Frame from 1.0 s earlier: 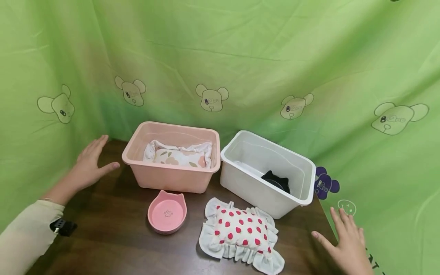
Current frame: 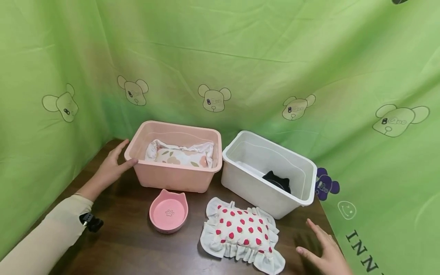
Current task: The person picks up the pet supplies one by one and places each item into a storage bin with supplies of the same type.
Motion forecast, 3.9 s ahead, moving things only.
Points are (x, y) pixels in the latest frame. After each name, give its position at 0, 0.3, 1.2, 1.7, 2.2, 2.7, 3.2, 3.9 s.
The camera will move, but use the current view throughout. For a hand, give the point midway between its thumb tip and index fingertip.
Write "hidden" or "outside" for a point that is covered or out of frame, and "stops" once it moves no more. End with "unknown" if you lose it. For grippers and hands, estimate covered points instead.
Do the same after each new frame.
strawberry-print ruffled pillow: (243, 231) (243, 231) (243, 231) (241, 230) (242, 228) (241, 216) (242, 205) (249, 185)
right hand: (314, 232) (303, 241) (279, 248) (275, 245) (278, 239) (280, 230) (284, 218) (294, 191)

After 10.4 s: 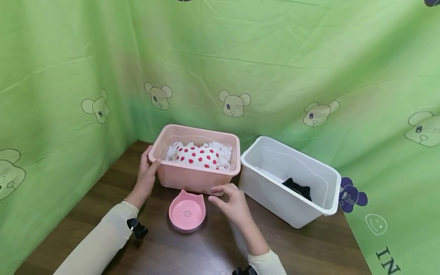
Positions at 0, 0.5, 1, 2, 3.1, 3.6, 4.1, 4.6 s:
pink cat-ear pet bowl: (187, 212) (187, 212) (187, 212) (194, 220) (223, 203) (241, 193) (257, 175) (270, 156)
right hand: (222, 194) (215, 197) (212, 198) (215, 200) (238, 185) (257, 175) (274, 156) (286, 139)

